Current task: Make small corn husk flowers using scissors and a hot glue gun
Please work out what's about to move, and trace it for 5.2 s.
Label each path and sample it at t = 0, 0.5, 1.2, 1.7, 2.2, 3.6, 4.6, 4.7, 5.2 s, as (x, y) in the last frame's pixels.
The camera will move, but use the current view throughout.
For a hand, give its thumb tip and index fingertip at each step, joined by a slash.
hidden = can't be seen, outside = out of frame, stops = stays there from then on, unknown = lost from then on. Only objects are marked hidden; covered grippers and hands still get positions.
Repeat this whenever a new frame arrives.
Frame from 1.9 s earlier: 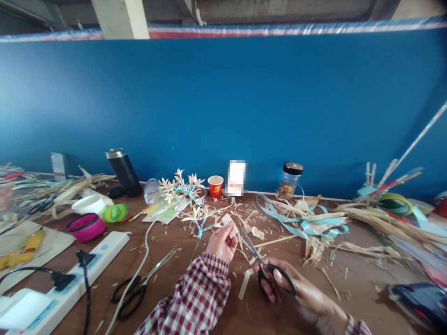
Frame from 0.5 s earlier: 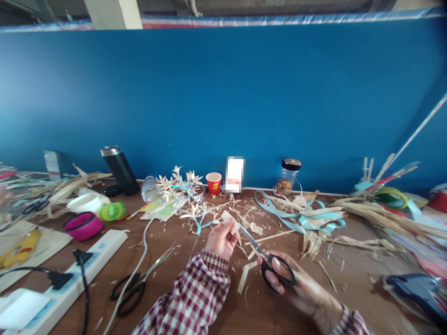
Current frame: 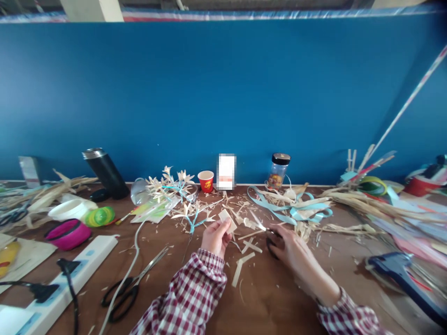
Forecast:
small black-handled scissors: (269, 234) (266, 256) (271, 263) (271, 263) (271, 263) (268, 219) (262, 210) stops
wide rectangular corn husk piece: (228, 221) (235, 226) (249, 230) (242, 228) hidden (223, 215) stops
small folded corn husk petal bundle: hidden hidden hidden hidden (261, 225) (215, 222) (230, 227) stops
left hand: (231, 219)/(229, 221) (240, 223)/(238, 226) (254, 236)/(254, 239) (246, 230)/(245, 233) unknown
right hand: (271, 243)/(269, 227) (272, 239)/(271, 240) (256, 247)/(254, 243) (266, 235)/(263, 238) (266, 233)/(263, 235) (270, 224)/(271, 222) (254, 226)/(253, 228) (254, 226)/(254, 226) (258, 224)/(257, 224)

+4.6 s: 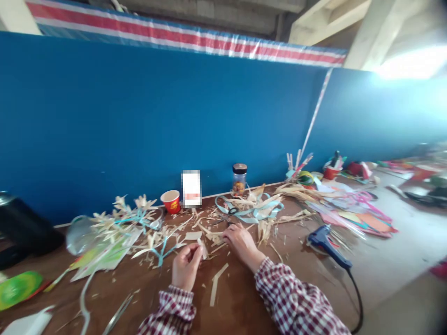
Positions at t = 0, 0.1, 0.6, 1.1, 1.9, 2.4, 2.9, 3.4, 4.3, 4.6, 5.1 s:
small folded corn husk petal bundle: (203, 248) (204, 248) (205, 248) (206, 250) (210, 253) (211, 253) (211, 253) (212, 256) (213, 257) (214, 257) (211, 251)
left hand: (205, 246)/(203, 247) (205, 247)/(203, 246) (207, 247)/(203, 245) (207, 248)/(208, 247) (210, 249)/(209, 250) (211, 250)/(211, 249) (211, 251)/(210, 252) (215, 254)/(213, 256) (217, 256)/(214, 257) (217, 256)/(214, 256) (214, 253)/(213, 255)
right hand: (225, 238)/(225, 240) (226, 238)/(225, 238) (229, 235)/(228, 235) (228, 233)/(227, 236) (216, 249)/(215, 252) (215, 251)/(212, 253) (215, 251)/(213, 253) (212, 250)/(212, 250) (212, 249)/(214, 254) (212, 249)/(214, 253) (220, 240)/(220, 245)

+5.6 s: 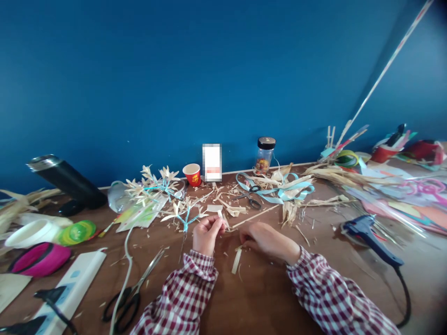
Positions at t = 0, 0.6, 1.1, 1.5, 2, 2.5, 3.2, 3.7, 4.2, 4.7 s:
small folded corn husk petal bundle: (223, 219) (224, 219) (231, 222) stops
short corn husk strip: (242, 245) (246, 217) (234, 219) (234, 221) (236, 222) (233, 224) (234, 230) hidden hidden hidden
left hand: (223, 218)/(222, 219) (225, 219)/(224, 219) (232, 225)/(230, 223) (233, 226)/(230, 224) (231, 223)/(228, 222) (233, 226)/(231, 224) (234, 227)/(234, 226) (234, 226)/(233, 227) (232, 226)/(231, 225) (231, 225)/(229, 222)
right hand: (246, 243)/(245, 244) (249, 219)/(246, 220) (232, 225)/(234, 225) (235, 225)/(236, 225) (236, 223)/(239, 225) (234, 225)/(236, 227) (236, 224)/(234, 223) (236, 225)/(234, 226) stops

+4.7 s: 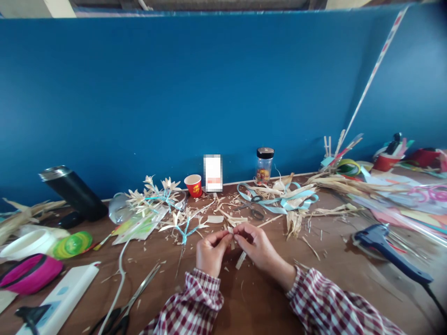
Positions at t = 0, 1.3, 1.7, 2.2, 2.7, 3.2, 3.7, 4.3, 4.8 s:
narrow corn husk strip: (240, 260) (240, 260) (240, 260) (240, 260) (240, 260) (240, 260) (239, 247) (238, 244) (237, 241)
left hand: (232, 234)/(230, 232) (233, 236)/(231, 236) (235, 237)/(232, 237) (238, 240)/(236, 242) (241, 240)/(239, 238) (235, 236)/(233, 237) (228, 231)/(226, 231) (236, 237)/(234, 237) (231, 233)/(228, 234)
right hand: (237, 236)/(233, 237) (236, 238)/(232, 238) (236, 238)/(235, 237) (234, 237)/(233, 237) (237, 232)/(239, 239) (244, 229)/(242, 234) (247, 244)/(244, 247) (237, 237)/(239, 235) (238, 233)/(239, 234)

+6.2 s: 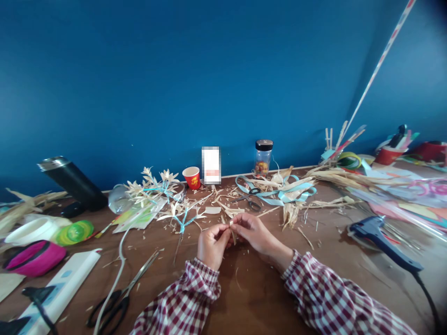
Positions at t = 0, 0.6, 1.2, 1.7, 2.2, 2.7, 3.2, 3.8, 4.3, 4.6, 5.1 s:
small folded corn husk petal bundle: (231, 225) (232, 227) (232, 229) (223, 218) (198, 212) (217, 220) (245, 239) stops
thin corn husk scrap: hidden hidden hidden hidden (234, 213) (234, 213) (234, 213) (234, 210) (241, 199) (240, 200) (239, 209)
left hand: (233, 229)/(234, 229) (235, 229)/(236, 227) (235, 230)/(235, 231) (226, 221)/(225, 220) (202, 215)/(201, 213) (216, 219)/(216, 218) (239, 242)/(248, 240) stops
right hand: (231, 225)/(233, 225) (233, 224)/(235, 225) (233, 225)/(235, 228) (233, 224)/(235, 237) (290, 186)/(291, 197) (280, 191)/(280, 189) (239, 196)/(238, 198) (240, 205)/(241, 207) (240, 196)/(237, 200) (242, 203)/(239, 199) (245, 204)/(241, 198)

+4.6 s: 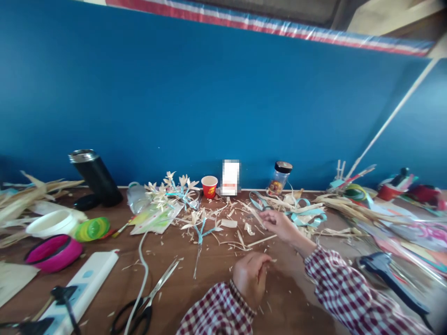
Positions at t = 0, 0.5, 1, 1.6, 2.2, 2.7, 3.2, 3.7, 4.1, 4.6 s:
small folded corn husk petal bundle: (272, 261) (273, 261) (273, 261) (257, 242) (260, 248) (260, 248) (260, 248) (263, 248) (261, 248) (258, 246)
thin corn husk scrap: (257, 217) (255, 226) (250, 227) (264, 227) (264, 238) (261, 239) (260, 238) (262, 236) (264, 239) (257, 236)
left hand: (264, 264)/(273, 261) (264, 264)/(273, 260) (264, 264)/(273, 262) (257, 246)/(259, 246) (260, 250)/(260, 252) (262, 250)/(261, 251) (261, 251)/(260, 255) (263, 253)/(261, 255) (262, 254)/(260, 255) (259, 249)/(257, 250)
right hand: (262, 222)/(259, 217) (265, 223)/(261, 217) (257, 232)/(257, 231) (261, 232)/(262, 236) (264, 244)/(264, 251) (264, 246)/(262, 249) (265, 240)/(263, 246) (270, 235)/(264, 239) (273, 231)/(269, 234) (267, 236)/(262, 238)

